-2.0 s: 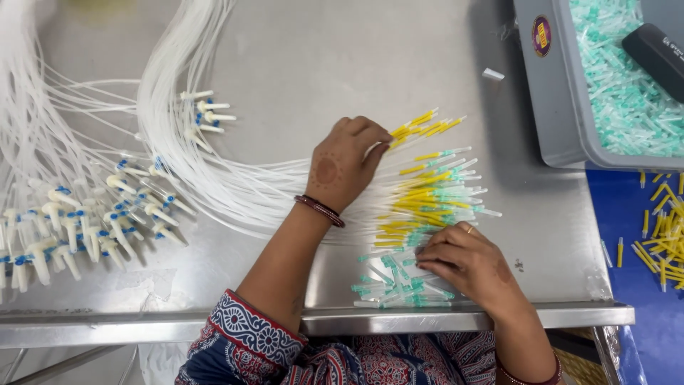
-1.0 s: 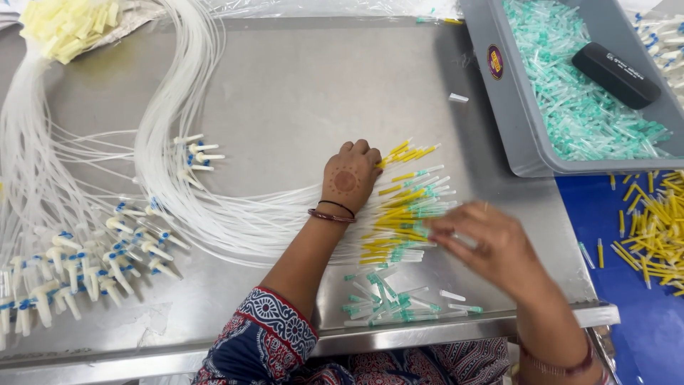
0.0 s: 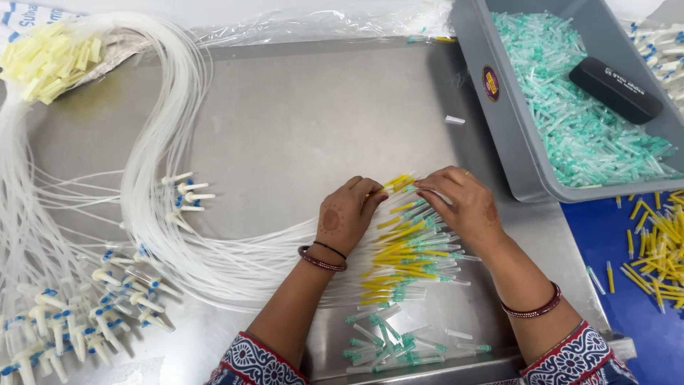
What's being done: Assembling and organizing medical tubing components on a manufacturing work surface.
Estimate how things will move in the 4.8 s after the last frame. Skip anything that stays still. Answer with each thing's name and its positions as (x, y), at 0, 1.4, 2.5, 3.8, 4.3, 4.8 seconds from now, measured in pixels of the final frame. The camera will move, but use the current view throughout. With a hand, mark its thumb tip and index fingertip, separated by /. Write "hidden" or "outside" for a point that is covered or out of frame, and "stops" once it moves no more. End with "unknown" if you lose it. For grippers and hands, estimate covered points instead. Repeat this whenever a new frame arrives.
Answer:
bundle of clear tubes with yellow ends: (224, 267) (229, 257) (223, 259) (225, 258) (227, 263) (332, 225)
green needle with clear cap: hidden hidden (423, 202) (415, 207) (455, 168) (443, 181)
left hand: (385, 193)/(378, 192) (394, 202)/(392, 199) (391, 204)/(390, 203) (394, 211)/(396, 208) (405, 198)/(401, 197) (418, 198)/(410, 193)
right hand: (421, 192)/(420, 181) (391, 306)/(385, 290) (433, 209)/(430, 197) (425, 209)/(421, 196) (464, 178)/(460, 164) (446, 187)/(449, 181)

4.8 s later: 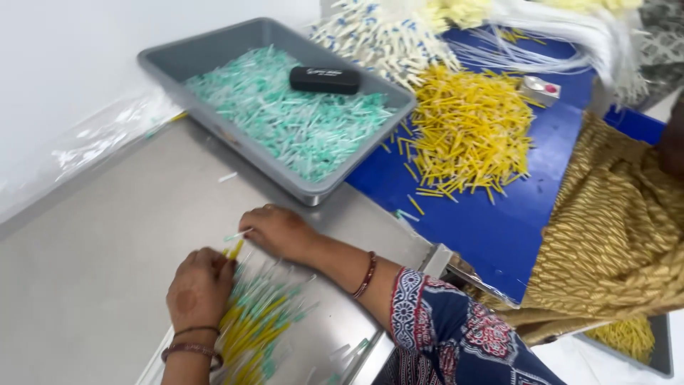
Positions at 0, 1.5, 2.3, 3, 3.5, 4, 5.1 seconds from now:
bundle of clear tubes with yellow ends: (160, 361) outside outside outside outside outside outside
green needle with clear cap: (238, 234) (224, 235) (207, 264) hidden hidden hidden hidden
green needle with clear cap: hidden hidden hidden hidden (289, 369) (280, 324) (222, 259)
left hand: (232, 262)/(222, 264) (215, 260)/(204, 261) (189, 286)/(186, 285) (183, 291)/(178, 290) (174, 288)/(172, 283) (222, 270)/(213, 266) (204, 290)/(202, 288)
right hand: (245, 237)/(244, 230) (229, 235)/(220, 229) (214, 265)/(196, 260) (211, 267)/(202, 253) (298, 377)/(291, 363) (289, 327)/(274, 324) (232, 266)/(213, 264)

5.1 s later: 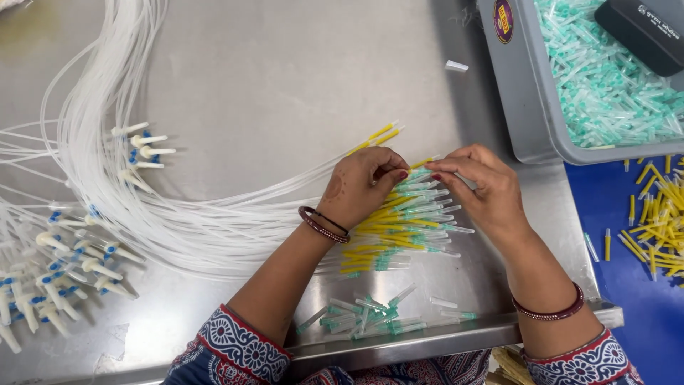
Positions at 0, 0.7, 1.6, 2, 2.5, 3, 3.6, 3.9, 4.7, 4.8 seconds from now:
bundle of clear tubes with yellow ends: (184, 233) (163, 227) (186, 237) (183, 234) (199, 228) (191, 233) (191, 238) stops
green needle with clear cap: (440, 163) (435, 237) (456, 197) (441, 198) hidden hidden hidden hidden hidden hidden
left hand: (403, 174)/(400, 171) (403, 153)/(402, 148) (411, 201)/(408, 194) (411, 199)/(407, 193) (385, 174)/(384, 168) (352, 161)/(347, 154) (364, 168)/(353, 155) (371, 174)/(359, 166) (374, 155)/(366, 146) (385, 170)/(374, 163)
right hand: (441, 175)/(432, 161) (439, 222)/(438, 220) (451, 205)/(456, 190) (446, 201)/(448, 187) (468, 183)/(465, 177) (435, 237)/(419, 227) (401, 301)/(388, 284) (406, 263)/(392, 247) (371, 295)/(369, 276) (376, 287)/(375, 275)

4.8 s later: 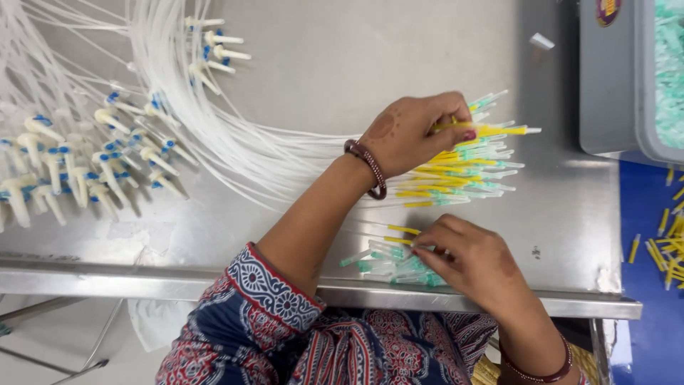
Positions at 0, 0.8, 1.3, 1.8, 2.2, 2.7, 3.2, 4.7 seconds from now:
green needle with clear cap: (419, 248) (489, 167) (490, 169) hidden hidden hidden hidden hidden
green needle with clear cap: hidden hidden hidden hidden (414, 255) (571, 203) (549, 197) (549, 200)
left hand: (473, 131)/(460, 122) (465, 171)/(464, 164) (467, 169)/(466, 163) (464, 160)/(461, 148) (479, 180)/(483, 163) (487, 185)/(481, 180) (495, 187)/(494, 181) (496, 188)/(493, 182)
right hand: (421, 252)/(423, 241) (511, 175)/(519, 171) (514, 178)/(522, 176) (489, 197)/(497, 188) (416, 269)/(413, 254) (548, 204)/(557, 196) (540, 197)/(553, 189) (539, 196)/(554, 195)

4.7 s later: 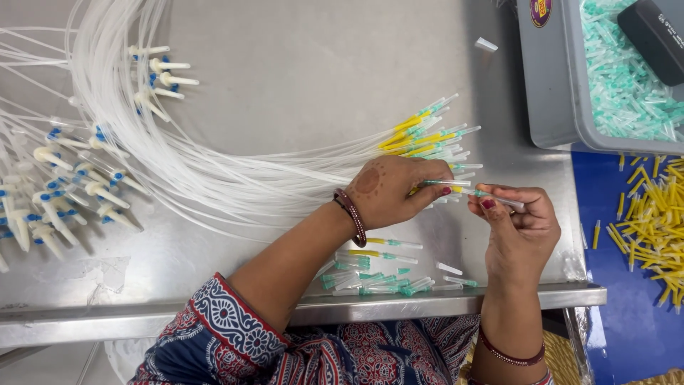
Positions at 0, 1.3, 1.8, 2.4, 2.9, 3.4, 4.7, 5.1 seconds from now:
bundle of clear tubes with yellow ends: (201, 180) (198, 180) (198, 181) (198, 180) (199, 186) (193, 165) (206, 173) (211, 173)
green needle with clear cap: (499, 199) (483, 156) (493, 163) (490, 165) hidden hidden hidden hidden
green needle with clear cap: hidden (375, 275) (494, 188) (465, 191) hidden hidden hidden hidden
left hand: (450, 192)/(447, 186) (423, 182)/(421, 169) (426, 187)/(424, 177) (428, 196)/(424, 182) (416, 190)/(423, 165) (391, 162)/(386, 148) (396, 162)/(404, 151) (405, 167)/(410, 162)
right hand: (490, 196)/(503, 193) (378, 282)/(373, 265) (480, 196)/(482, 190) (460, 194)/(461, 186) (489, 181)/(511, 159) (420, 218)/(426, 189) (426, 231)/(431, 213) (456, 212)/(462, 206)

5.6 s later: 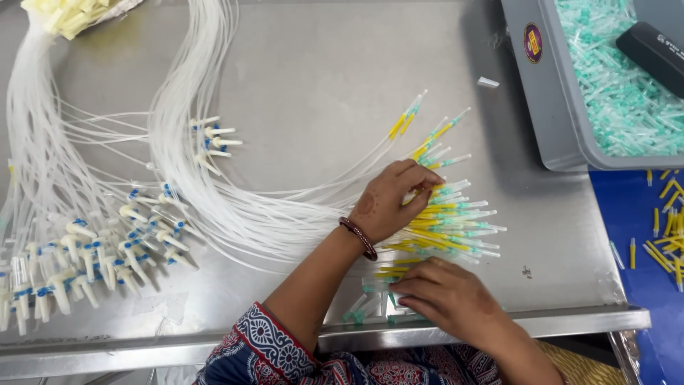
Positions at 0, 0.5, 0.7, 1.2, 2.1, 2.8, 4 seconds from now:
bundle of clear tubes with yellow ends: (248, 219) (248, 220) (250, 220) (239, 219) (238, 223) (226, 210) (238, 210)
green needle with clear cap: hidden hidden (431, 264) (464, 207) (460, 210) hidden hidden
left hand: (425, 191)/(437, 179) (436, 198)/(439, 186) (435, 197)/(439, 189) (436, 204)/(440, 197) (437, 209)/(439, 202) (370, 168)/(363, 154) (403, 189)/(411, 169)
right hand: (405, 304)/(397, 289) (392, 298)/(381, 285) (434, 279)/(420, 254) (464, 216)/(465, 201) (471, 215)/(468, 205) (501, 214)/(500, 199) (447, 248)/(440, 225)

